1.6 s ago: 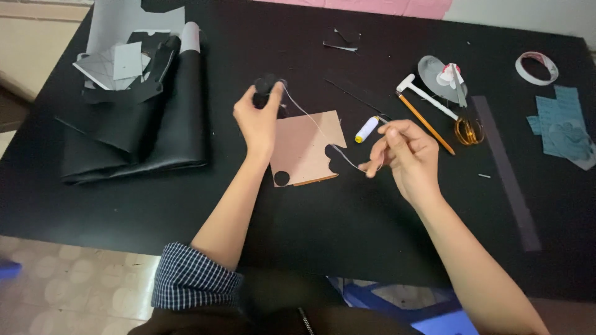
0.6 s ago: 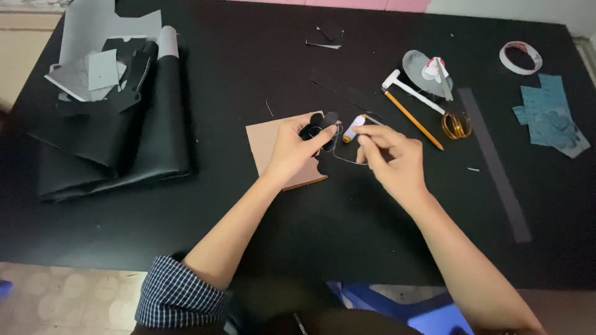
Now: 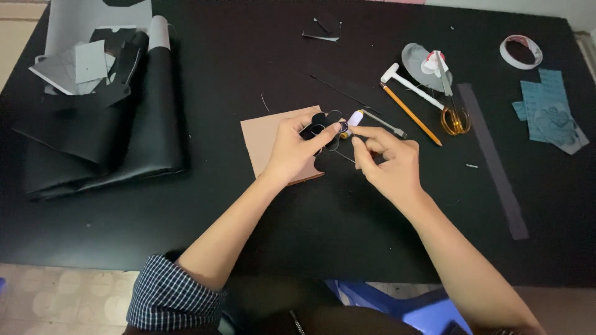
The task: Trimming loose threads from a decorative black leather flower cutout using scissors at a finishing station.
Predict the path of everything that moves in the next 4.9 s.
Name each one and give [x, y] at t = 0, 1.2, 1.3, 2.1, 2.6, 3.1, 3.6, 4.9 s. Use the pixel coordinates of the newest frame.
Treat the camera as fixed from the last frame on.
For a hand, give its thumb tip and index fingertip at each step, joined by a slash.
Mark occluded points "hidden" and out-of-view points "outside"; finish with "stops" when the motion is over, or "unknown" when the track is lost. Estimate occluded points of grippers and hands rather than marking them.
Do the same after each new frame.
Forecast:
black leather flower cutout: [323, 128] [324, 132] [325, 132] [324, 137] [328, 139] [333, 146] [306, 121] [327, 135]
needle with white thread: [346, 147] [345, 152] [345, 153] [343, 164] [344, 165] [351, 169] [345, 142] [347, 155]
left hand: [341, 126]/[336, 136] [344, 128]/[335, 138] [344, 127]/[337, 139] [346, 131]/[347, 125] [340, 137]/[346, 128] [352, 142]/[356, 138] [318, 111]/[318, 106] [332, 140]/[328, 135]
right hand: [357, 140]/[349, 131] [356, 140]/[350, 133] [357, 140]/[351, 135] [359, 141]/[351, 122] [357, 141]/[350, 127] [362, 133]/[361, 121] [381, 125]/[367, 106] [357, 134]/[348, 131]

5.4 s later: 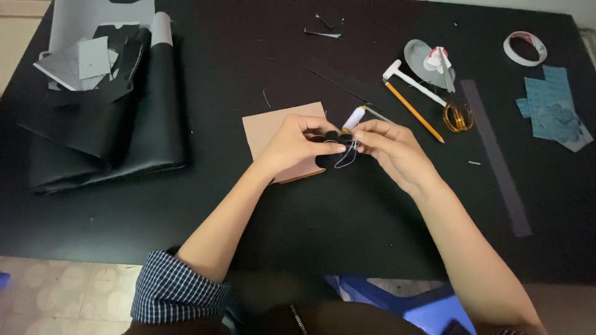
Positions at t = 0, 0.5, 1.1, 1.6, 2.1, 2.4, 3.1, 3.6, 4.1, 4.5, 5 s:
black leather flower cutout: [333, 140] [328, 147] [322, 136] [316, 133] [313, 131] [314, 133] [319, 134] [328, 142] [328, 139] [321, 132] [312, 109]
needle with white thread: [348, 154] [351, 141] [329, 142] [355, 133] [378, 113] [389, 116] [375, 132] [347, 128] [356, 146] [361, 139] [370, 129]
left hand: [345, 151]/[345, 137] [341, 145]/[346, 133] [332, 121]/[338, 114] [328, 125]/[329, 117] [321, 121]/[325, 116] [325, 131]/[329, 131] [331, 128]/[330, 127] [341, 133]/[338, 127] [345, 137]/[332, 147] [339, 134]/[330, 135] [332, 117]/[318, 120]
right hand: [357, 134]/[350, 133] [382, 115]/[377, 112] [353, 140]/[348, 146] [386, 110]/[379, 109] [460, 84]/[451, 79] [477, 82]/[474, 73] [439, 90]/[436, 87] [351, 135]/[351, 143] [363, 131]/[349, 130] [372, 121]/[367, 120] [385, 112]/[382, 113]

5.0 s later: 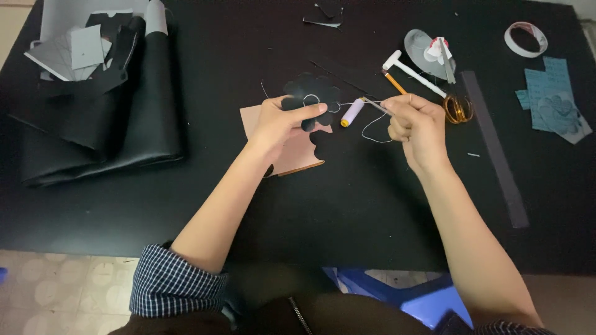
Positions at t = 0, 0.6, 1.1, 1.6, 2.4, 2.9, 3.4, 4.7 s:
black leather flower cutout: [311, 100] [307, 90] [340, 110] [316, 102] [322, 108] [324, 111] stops
needle with white thread: [370, 121] [374, 129] [366, 140] [359, 128] [361, 133] [358, 135] [358, 135] [354, 140]
left hand: [332, 108]/[318, 112] [321, 96]/[316, 97] [342, 105]/[342, 110] [337, 108]/[332, 111] [345, 121]/[341, 108] [345, 121]/[345, 113] stops
right hand: [385, 103]/[382, 104] [409, 92]/[400, 86] [356, 124]/[356, 125] [376, 115]/[358, 111] [361, 116]/[355, 113] [360, 117]/[355, 117] [359, 117]/[354, 118] [358, 119]/[353, 123]

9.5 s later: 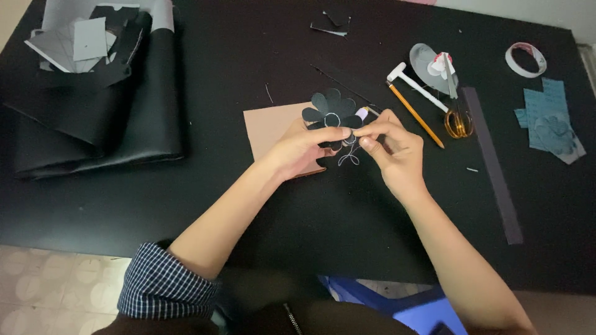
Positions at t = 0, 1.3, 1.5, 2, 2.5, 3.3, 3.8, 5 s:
black leather flower cutout: [332, 119] [325, 114] [331, 123] [287, 91] [244, 80] [300, 94] [331, 117] [334, 120]
needle with white thread: [350, 154] [350, 149] [354, 132] [335, 102] [339, 93] [350, 159] [346, 152] [347, 151]
left hand: [355, 134]/[346, 126] [344, 124]/[332, 128] [354, 127]/[346, 120] [304, 87]/[300, 94] [262, 74]/[260, 90] [325, 99]/[313, 96] [355, 124]/[349, 124] [352, 126]/[349, 130]
right hand: [361, 135]/[355, 135] [383, 117]/[379, 114] [355, 128]/[352, 140] [356, 131]/[356, 135] [402, 115]/[404, 117] [408, 117]/[408, 113] [362, 134]/[361, 127] [367, 134]/[365, 117]

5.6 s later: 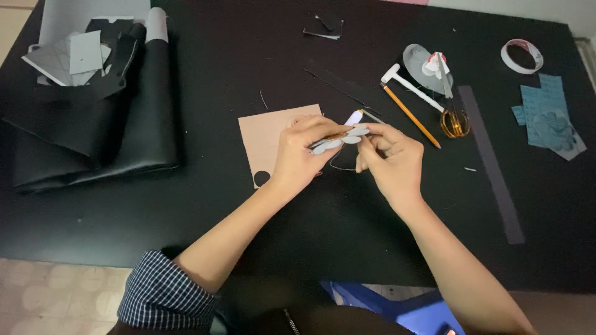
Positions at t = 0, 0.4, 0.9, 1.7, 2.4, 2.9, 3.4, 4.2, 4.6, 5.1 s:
black leather flower cutout: [337, 140] [320, 121] [292, 103] [325, 127] [304, 109] [290, 101] [288, 101] [326, 124] stops
needle with white thread: [337, 162] [337, 158] [331, 135] [355, 136] [368, 127] [378, 121] [381, 118] [354, 141] [349, 151] [350, 152]
left hand: [345, 140]/[349, 131] [336, 125]/[336, 126] [313, 104]/[307, 115] [344, 137]/[342, 136] [322, 115]/[316, 126] [305, 104]/[300, 113] [304, 105]/[295, 104] [347, 130]/[337, 141] [348, 129]/[339, 140] [346, 130]/[342, 139]
right hand: [361, 137]/[357, 124] [370, 130]/[362, 110] [381, 130]/[366, 127] [371, 127]/[358, 129] [448, 100]/[436, 113] [474, 101]/[469, 126] [476, 107]/[487, 92] [366, 127]/[362, 129] [360, 132]/[356, 135] [360, 132]/[355, 136]

